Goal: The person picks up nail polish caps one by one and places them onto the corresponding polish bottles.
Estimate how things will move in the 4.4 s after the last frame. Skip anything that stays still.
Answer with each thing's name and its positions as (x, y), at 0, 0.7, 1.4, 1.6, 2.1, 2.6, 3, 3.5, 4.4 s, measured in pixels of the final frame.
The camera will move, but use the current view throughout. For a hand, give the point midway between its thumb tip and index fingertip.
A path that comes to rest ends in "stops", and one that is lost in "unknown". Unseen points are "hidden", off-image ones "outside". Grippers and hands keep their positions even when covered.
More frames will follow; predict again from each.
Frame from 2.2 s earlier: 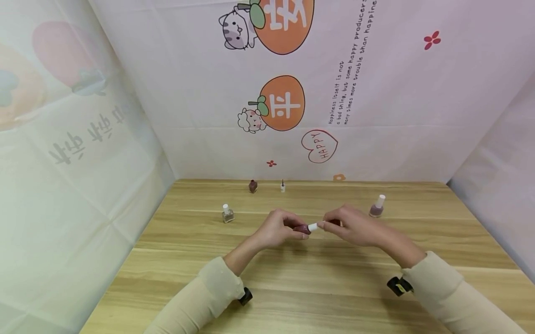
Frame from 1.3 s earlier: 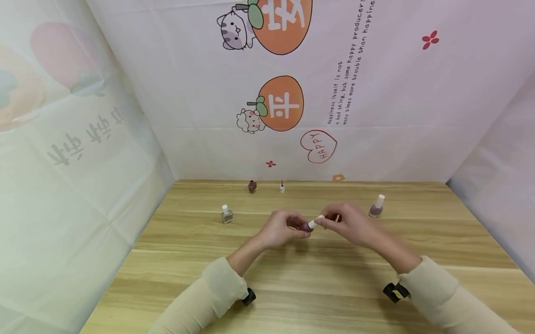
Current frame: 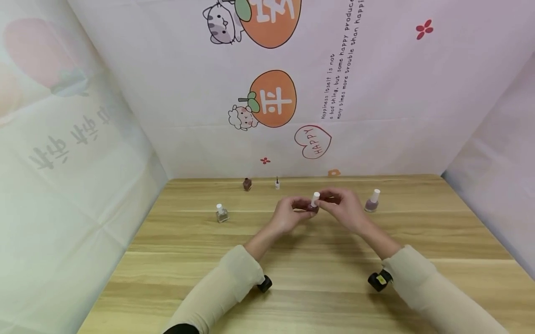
mauve nail polish bottle with white cap: (313, 202) (314, 192) (315, 186) stops
left hand: (321, 209) (321, 198) (322, 192) (322, 190) (321, 187) (322, 187) (322, 186) (322, 185) (320, 190)
right hand: (320, 199) (321, 188) (321, 181) (321, 180) (321, 176) (323, 176) (323, 174) (323, 175) (323, 179)

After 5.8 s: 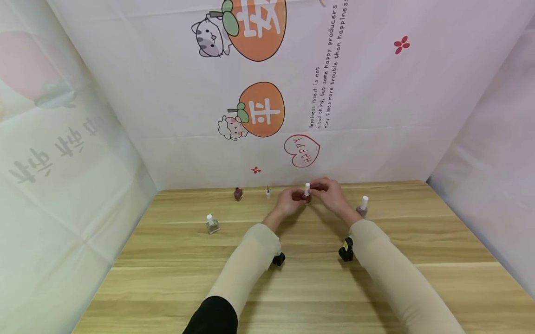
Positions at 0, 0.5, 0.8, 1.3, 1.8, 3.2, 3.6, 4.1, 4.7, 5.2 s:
left hand: (311, 198) (311, 199) (312, 198) (306, 199) (299, 201) (267, 210) (253, 204) (243, 195) stops
right hand: (314, 187) (314, 188) (315, 189) (319, 188) (322, 190) (304, 206) (289, 204) (279, 197) (274, 194) (273, 192)

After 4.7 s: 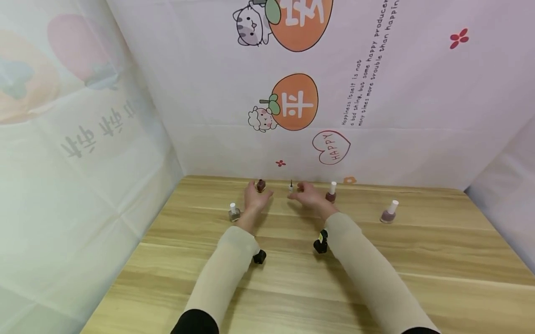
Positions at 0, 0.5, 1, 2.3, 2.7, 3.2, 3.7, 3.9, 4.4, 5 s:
dark plum nail polish bottle: (261, 186) (261, 186) (260, 185) (261, 185) (265, 186) (271, 188) (280, 194) (282, 197) (289, 206) (294, 214)
white nail polish cap with brush: (291, 188) (291, 188) (291, 188) (290, 188) (291, 189) (300, 191) (309, 194) (311, 195) (319, 198) (325, 203)
left hand: (268, 185) (267, 186) (267, 185) (269, 187) (273, 187) (278, 189) (288, 196) (289, 199) (297, 209) (303, 216)
right hand: (298, 190) (297, 188) (296, 189) (294, 188) (296, 189) (304, 192) (313, 196) (314, 197) (321, 201) (330, 203)

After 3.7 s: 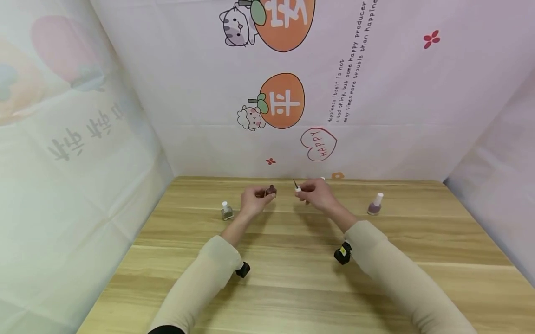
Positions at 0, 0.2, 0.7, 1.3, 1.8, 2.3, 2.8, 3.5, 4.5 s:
dark plum nail polish bottle: (271, 191) (272, 194) (279, 202) (285, 209) (287, 214) (290, 216) (291, 218) (293, 220) (297, 222)
white nail polish cap with brush: (298, 190) (301, 191) (307, 193) (313, 198) (313, 201) (312, 205) (311, 208) (310, 211) (309, 216)
left hand: (278, 193) (280, 196) (287, 205) (293, 211) (295, 216) (298, 219) (300, 220) (303, 223) (307, 224)
right hand: (302, 191) (304, 193) (310, 196) (318, 198) (319, 200) (318, 205) (316, 207) (315, 211) (313, 215)

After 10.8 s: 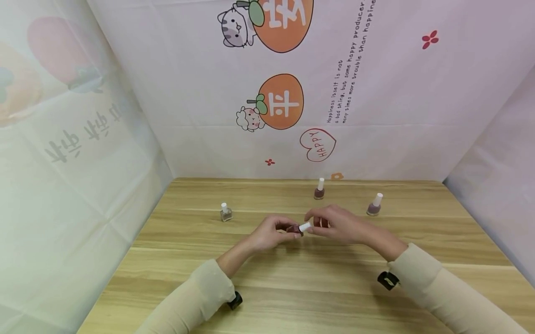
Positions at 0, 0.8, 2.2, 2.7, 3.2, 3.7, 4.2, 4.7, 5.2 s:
dark plum nail polish bottle: (297, 230) (298, 231) (298, 231) (302, 230) (302, 230) (302, 229) (301, 228) (299, 225) (294, 217)
white nail polish cap with brush: (305, 226) (306, 227) (305, 227) (304, 221) (303, 222) (303, 219) (303, 219) (301, 217) (296, 209)
left hand: (307, 234) (308, 234) (308, 233) (311, 231) (310, 231) (308, 228) (307, 227) (305, 224) (300, 216)
right hand: (311, 227) (312, 231) (311, 232) (307, 224) (306, 225) (307, 221) (307, 220) (305, 217) (302, 209)

